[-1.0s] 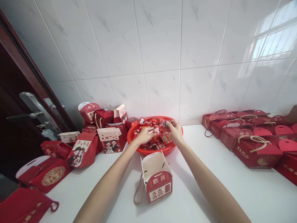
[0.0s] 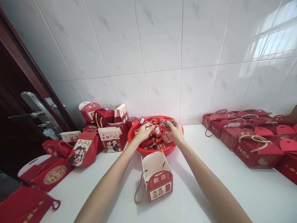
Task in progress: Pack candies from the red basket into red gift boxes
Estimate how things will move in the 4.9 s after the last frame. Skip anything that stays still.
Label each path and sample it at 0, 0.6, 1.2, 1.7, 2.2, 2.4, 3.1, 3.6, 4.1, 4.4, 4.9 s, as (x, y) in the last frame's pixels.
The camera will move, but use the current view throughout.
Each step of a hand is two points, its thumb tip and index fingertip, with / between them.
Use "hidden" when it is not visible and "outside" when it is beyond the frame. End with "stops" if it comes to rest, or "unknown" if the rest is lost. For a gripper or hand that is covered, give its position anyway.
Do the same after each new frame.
bunch of red wrapped candies: (166, 133) (166, 132) (166, 132) (166, 132) (167, 132) (166, 132) (165, 131) (162, 129) stops
left hand: (155, 125)/(154, 126) (150, 120)/(155, 131) (156, 139)/(161, 136) (159, 135)/(162, 135) (155, 129)/(156, 128) (154, 128)/(155, 125) (155, 130)/(157, 124) (156, 128)/(158, 123) (158, 126)/(157, 126) (157, 126)/(157, 125) (157, 128)/(156, 122)
right hand: (167, 120)/(169, 124) (167, 120)/(169, 124) (167, 120)/(169, 124) (167, 120)/(168, 124) (167, 120)/(168, 124) (167, 120)/(168, 123) (165, 121)/(166, 123) (162, 123)/(162, 124) (162, 123)/(163, 125) (160, 126)/(161, 127) (160, 125)/(162, 126)

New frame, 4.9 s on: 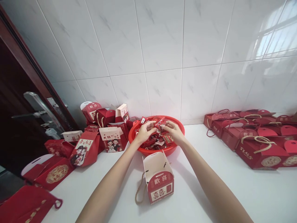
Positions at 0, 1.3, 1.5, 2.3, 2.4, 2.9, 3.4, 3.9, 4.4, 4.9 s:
bunch of red wrapped candies: (163, 128) (167, 128) (167, 128) (169, 129) (168, 129) (168, 129) (169, 129) (168, 128) (161, 127) (155, 151)
left hand: (158, 128)/(157, 122) (163, 141)/(163, 134) (159, 144)/(161, 141) (157, 136)/(161, 134) (157, 133)/(160, 131) (154, 133)/(158, 132) (159, 138)/(161, 134) (155, 126)/(155, 122) (151, 153)/(154, 147) (145, 169)/(152, 170)
right hand: (161, 125)/(163, 127) (166, 122)/(169, 121) (167, 122)/(169, 121) (168, 121)/(170, 121) (168, 121)/(170, 121) (167, 121)/(169, 121) (167, 121)/(170, 121) (167, 120)/(170, 119) (161, 125)/(163, 116) (154, 151)/(147, 147)

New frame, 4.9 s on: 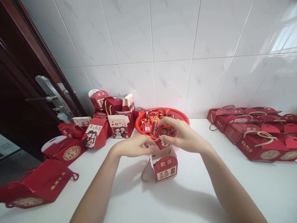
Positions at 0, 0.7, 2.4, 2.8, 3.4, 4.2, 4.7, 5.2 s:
red gift box with cream label and tan rope handles: (164, 164) (165, 164) (160, 171) (162, 171) (168, 166) (167, 167) (174, 166) (173, 166)
right hand: (163, 136)/(158, 132) (162, 144)/(165, 145) (171, 171)/(167, 161) (171, 170)/(169, 160) (182, 166)/(179, 161) (186, 158)/(186, 155) (184, 149)/(183, 145) (177, 158)/(171, 156)

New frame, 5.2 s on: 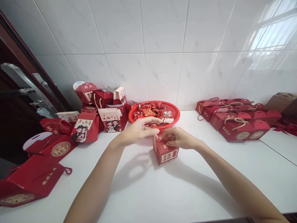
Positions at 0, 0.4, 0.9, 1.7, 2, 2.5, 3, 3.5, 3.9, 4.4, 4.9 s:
red gift box with cream label and tan rope handles: (166, 150) (167, 150) (171, 148) (180, 145) (236, 141) (296, 149) (269, 138) (263, 139) stops
red gift box with gold emblem and red rope handles: (30, 181) (30, 181) (30, 181) (30, 181) (30, 181) (30, 181) (30, 181) (30, 181) (30, 181) (88, 168) (117, 161)
left hand: (161, 134)/(162, 127) (166, 128)/(170, 119) (171, 135)/(165, 121) (181, 144)/(176, 130) (179, 153)/(181, 148) (178, 154)/(181, 154) (178, 154)/(181, 156) (175, 155)/(179, 156) (90, 133)/(84, 139) unknown
right hand: (169, 144)/(164, 142) (164, 132)/(160, 127) (167, 127)/(165, 124) (184, 128)/(179, 128) (246, 119)/(246, 118) (287, 125)/(288, 124) (270, 118)/(275, 118) (231, 121)/(232, 121) (183, 153)/(180, 153) (183, 154)/(180, 157) (183, 150)/(179, 152)

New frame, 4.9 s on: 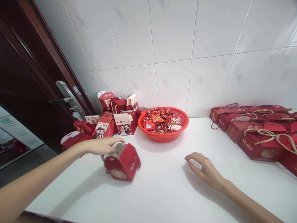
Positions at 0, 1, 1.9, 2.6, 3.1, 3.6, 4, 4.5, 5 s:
red gift box with gold emblem and red rope handles: (123, 163) (166, 158) stops
bunch of red and gold wrapped candies: hidden hidden hidden hidden (167, 117) (171, 115) (169, 125) (175, 120) (181, 116)
left hand: (112, 149)/(123, 143) (160, 145)/(161, 149) (157, 132)/(161, 129) (157, 133)/(158, 132) (171, 122)/(164, 123) (168, 116)/(169, 120) (157, 120)/(160, 121) (161, 129)/(167, 123) (174, 123)/(173, 118)
right hand: (189, 161)/(185, 162) (172, 142)/(169, 144) (176, 138)/(174, 140) (180, 132)/(179, 136) (179, 125)/(178, 126) (171, 116)/(171, 115) (170, 128)/(164, 126) (172, 120)/(172, 115) (181, 110)/(184, 111)

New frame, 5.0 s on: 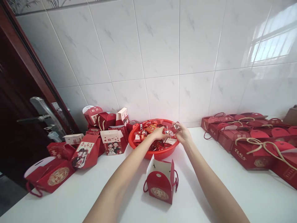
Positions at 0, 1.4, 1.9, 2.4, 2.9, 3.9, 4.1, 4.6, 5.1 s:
bunch of red and gold wrapped candies: (174, 129) (174, 130) (173, 130) (166, 131) (170, 126) (170, 127) (170, 128) (168, 127) (166, 129)
left hand: (168, 137)/(166, 131) (154, 126)/(153, 125) (150, 124)/(150, 122) (159, 132)/(160, 129) (153, 148)/(157, 143) (159, 132)/(158, 125) (157, 131)/(157, 124) (157, 128)/(156, 125) (161, 132)/(160, 130)
right hand: (174, 123)/(177, 124) (173, 123)/(175, 124) (170, 125)/(172, 126) (164, 123)/(162, 129) (170, 124)/(169, 125) (171, 124)/(170, 124) (171, 124)/(170, 124) (169, 125)/(168, 126) (166, 126)/(165, 124)

